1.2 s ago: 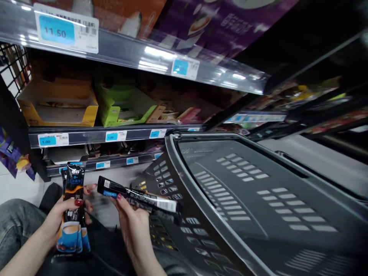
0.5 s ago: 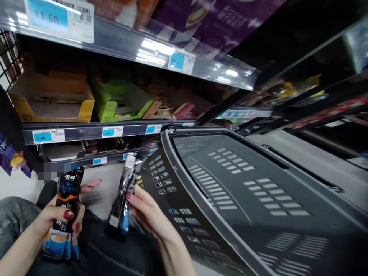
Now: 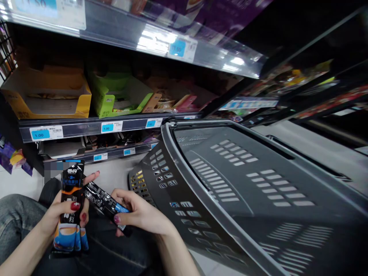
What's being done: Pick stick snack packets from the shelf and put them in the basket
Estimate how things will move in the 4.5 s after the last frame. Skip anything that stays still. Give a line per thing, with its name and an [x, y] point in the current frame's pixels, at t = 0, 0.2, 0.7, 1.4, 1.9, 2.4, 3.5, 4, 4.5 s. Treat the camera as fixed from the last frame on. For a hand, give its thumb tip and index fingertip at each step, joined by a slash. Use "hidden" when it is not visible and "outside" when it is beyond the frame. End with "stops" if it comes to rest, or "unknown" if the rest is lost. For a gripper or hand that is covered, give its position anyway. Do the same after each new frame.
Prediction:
bunch of black and blue stick packets: [70, 210] [70, 205] [63, 207] [70, 202] [76, 208] [76, 211] [65, 208] stops
single black and blue stick packet: [106, 204] [107, 189] [101, 184] [101, 178] [108, 184] [107, 185] [103, 184] [108, 186] [105, 183]
left hand: [81, 204]/[94, 175] [77, 200]/[87, 170] [69, 203]/[79, 168] [77, 193]/[84, 171] [84, 200]/[93, 177] [85, 205]/[94, 179] [73, 201]/[85, 176] [70, 204]/[86, 187] [70, 201]/[87, 179]
right hand: [111, 217]/[114, 208] [115, 191]/[120, 192] [116, 185]/[121, 185] [115, 182]/[116, 178] [108, 184]/[110, 183] [113, 182]/[111, 180] [128, 179]/[117, 183] [123, 209]/[119, 201] [122, 188]/[123, 179]

